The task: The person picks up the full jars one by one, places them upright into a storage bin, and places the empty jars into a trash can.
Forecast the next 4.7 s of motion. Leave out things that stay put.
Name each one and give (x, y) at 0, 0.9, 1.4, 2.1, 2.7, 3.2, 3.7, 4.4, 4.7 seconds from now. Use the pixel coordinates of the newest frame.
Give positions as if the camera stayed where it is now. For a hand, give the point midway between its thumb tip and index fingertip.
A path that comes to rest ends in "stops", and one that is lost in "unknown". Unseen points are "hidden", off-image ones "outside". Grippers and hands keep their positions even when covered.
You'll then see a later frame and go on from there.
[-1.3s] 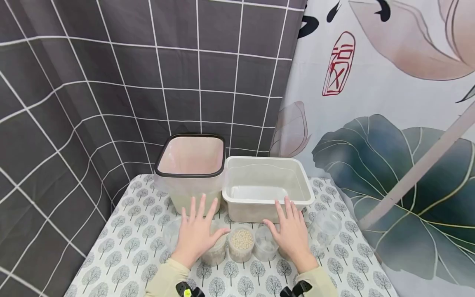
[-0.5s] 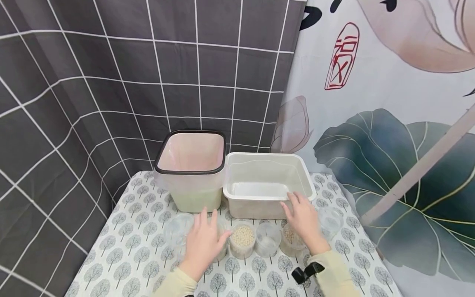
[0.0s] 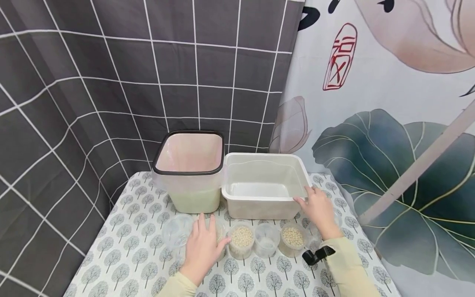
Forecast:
clear plastic jar of beans: (219, 239) (219, 239) (218, 237) (217, 234) (219, 221) (223, 204) (227, 188) (244, 172) (247, 170)
left hand: (223, 228) (223, 232) (220, 233) (220, 230) (222, 217) (225, 200) (231, 182) (249, 165) (254, 161)

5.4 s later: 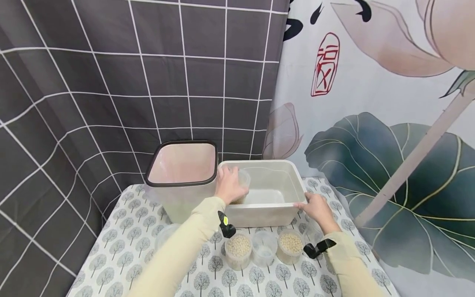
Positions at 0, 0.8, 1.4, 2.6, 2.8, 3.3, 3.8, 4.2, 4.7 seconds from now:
clear plastic jar of beans: (240, 183) (237, 195) stops
left hand: (245, 180) (241, 191) (242, 189) (243, 209) (243, 215) (242, 227) (244, 237) (247, 242) (248, 247)

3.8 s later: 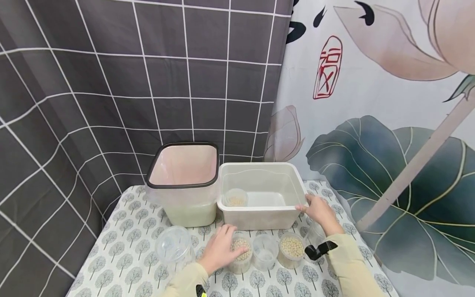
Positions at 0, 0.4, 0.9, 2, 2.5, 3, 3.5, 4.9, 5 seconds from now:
clear plastic jar of beans: (240, 253) (240, 253) (241, 253) (242, 251) (242, 241) (245, 229) (254, 217) (264, 189) (264, 188)
left hand: (245, 240) (248, 245) (249, 250) (250, 248) (250, 240) (253, 227) (262, 213) (271, 184) (271, 183)

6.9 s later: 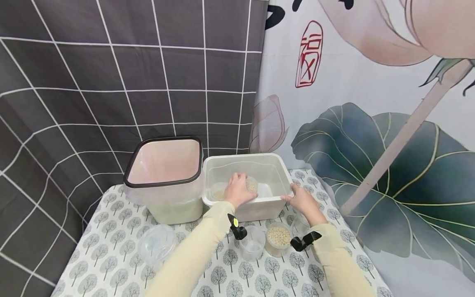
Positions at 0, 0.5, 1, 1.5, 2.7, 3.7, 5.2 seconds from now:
left hand: (255, 187) (246, 185) (246, 186) (249, 190) (270, 212) (286, 231) (287, 237)

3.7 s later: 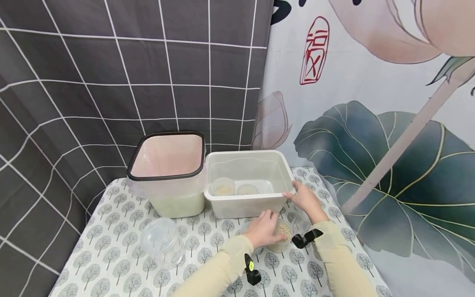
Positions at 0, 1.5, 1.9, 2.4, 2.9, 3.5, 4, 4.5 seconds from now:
clear plastic jar of beans: (281, 235) (281, 236) (281, 230) (280, 222) (279, 215) (281, 201) (280, 186) (278, 175)
left hand: (287, 228) (288, 233) (288, 227) (286, 219) (285, 211) (289, 197) (287, 181) (284, 170)

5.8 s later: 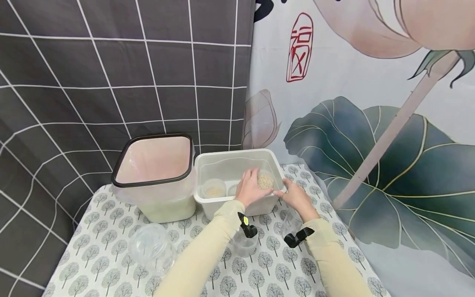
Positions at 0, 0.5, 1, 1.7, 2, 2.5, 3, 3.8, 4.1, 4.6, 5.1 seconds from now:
clear plastic jar of beans: (263, 182) (259, 184) (256, 181) (247, 183) stops
left hand: (269, 179) (266, 180) (264, 175) (259, 175) (255, 176) (245, 177) (230, 177) (182, 173) (158, 173) (125, 177) (126, 180)
right hand: (283, 185) (283, 185) (283, 185) (283, 186) (283, 186) (283, 186) (282, 186) (293, 183) (306, 183) (316, 200) (306, 215)

